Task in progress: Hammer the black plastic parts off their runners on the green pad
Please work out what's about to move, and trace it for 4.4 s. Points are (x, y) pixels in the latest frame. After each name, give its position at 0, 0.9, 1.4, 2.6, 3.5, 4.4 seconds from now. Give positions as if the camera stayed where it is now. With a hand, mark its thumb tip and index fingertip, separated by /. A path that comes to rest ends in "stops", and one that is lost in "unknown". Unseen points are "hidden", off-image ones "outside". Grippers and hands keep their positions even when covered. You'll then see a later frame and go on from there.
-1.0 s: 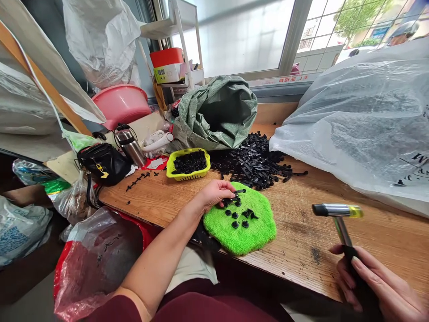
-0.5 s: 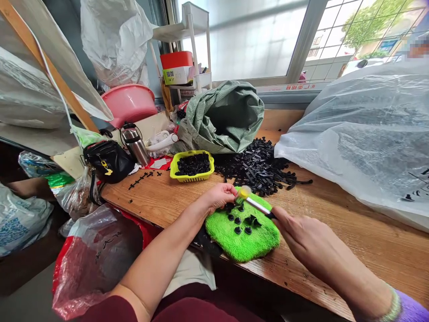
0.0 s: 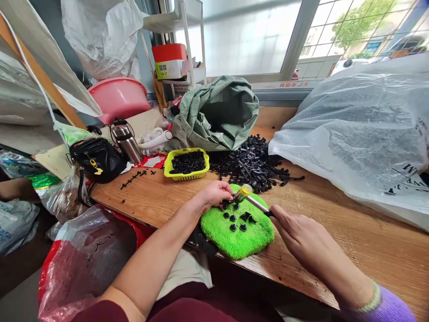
small mallet with yellow and black head: (263, 208) (277, 209) (275, 206) (263, 207) (279, 223) (263, 213)
left hand: (234, 199)/(233, 195) (237, 198)/(234, 195) (238, 197)/(235, 195) (236, 198)/(233, 195) (227, 204)/(220, 194) (231, 205)/(216, 196)
right hand: (274, 216)/(279, 225) (283, 218)/(283, 226) (280, 216)/(282, 226) (278, 217)/(274, 222) (289, 234)/(283, 242) (269, 228)/(267, 235)

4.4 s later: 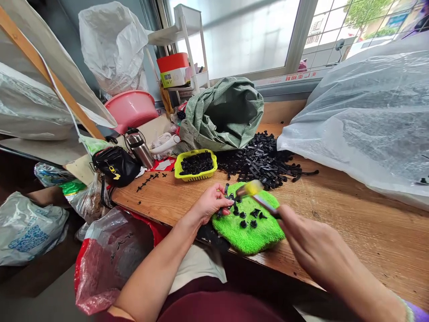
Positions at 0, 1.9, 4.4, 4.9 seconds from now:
small mallet with yellow and black head: (271, 210) hidden (307, 237) (297, 226)
black plastic runner strip with parts: (231, 199) (231, 221) (237, 202) (237, 202)
left hand: (239, 204)/(224, 196) (235, 211)/(238, 210) (248, 204)/(233, 202) (248, 205)/(233, 201)

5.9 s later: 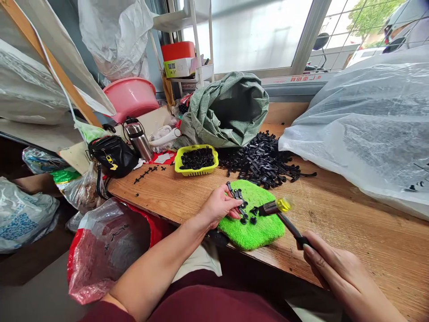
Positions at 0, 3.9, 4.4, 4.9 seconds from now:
small mallet with yellow and black head: (296, 234) (337, 238) stops
black plastic runner strip with parts: (237, 199) hidden hidden (237, 178)

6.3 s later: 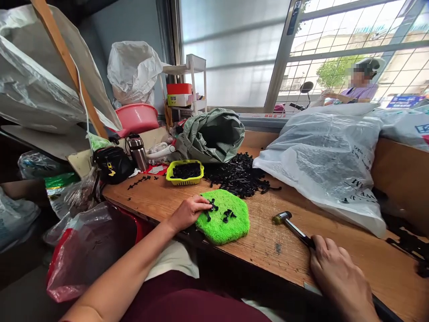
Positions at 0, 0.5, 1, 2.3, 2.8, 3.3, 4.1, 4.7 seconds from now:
small mallet with yellow and black head: (303, 237) (303, 237) (303, 237) hidden hidden (264, 217) (254, 205) (260, 211)
black plastic runner strip with parts: (210, 207) (204, 196) (215, 201) (209, 194) (218, 200) (218, 201) (219, 203) (217, 197)
left hand: (203, 206)/(213, 206) (233, 209)/(231, 209) (224, 207)/(222, 208) (215, 196)/(208, 195) (222, 201)/(217, 199) (220, 201)/(217, 199) (220, 203)/(216, 200) (222, 198)/(216, 195)

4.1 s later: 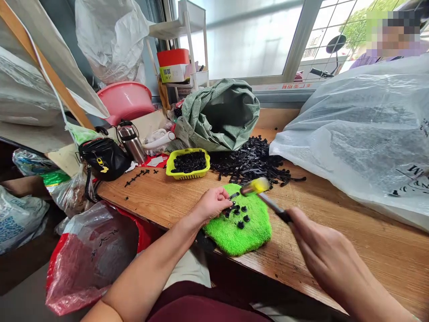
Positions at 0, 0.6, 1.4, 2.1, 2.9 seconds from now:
small mallet with yellow and black head: (278, 210) (288, 219) (295, 225) (276, 217) (273, 210)
black plastic runner strip with parts: (231, 205) (229, 197) (239, 198) (236, 196) (237, 195)
left hand: (232, 205)/(228, 202) (234, 199)/(226, 195) (242, 199)/(235, 195) (244, 198)/(233, 194) (244, 198)/(230, 194)
right hand: (287, 227)/(285, 234) (299, 231)/(291, 238) (311, 240)/(297, 234) (296, 226)/(290, 232) (292, 223)/(287, 231)

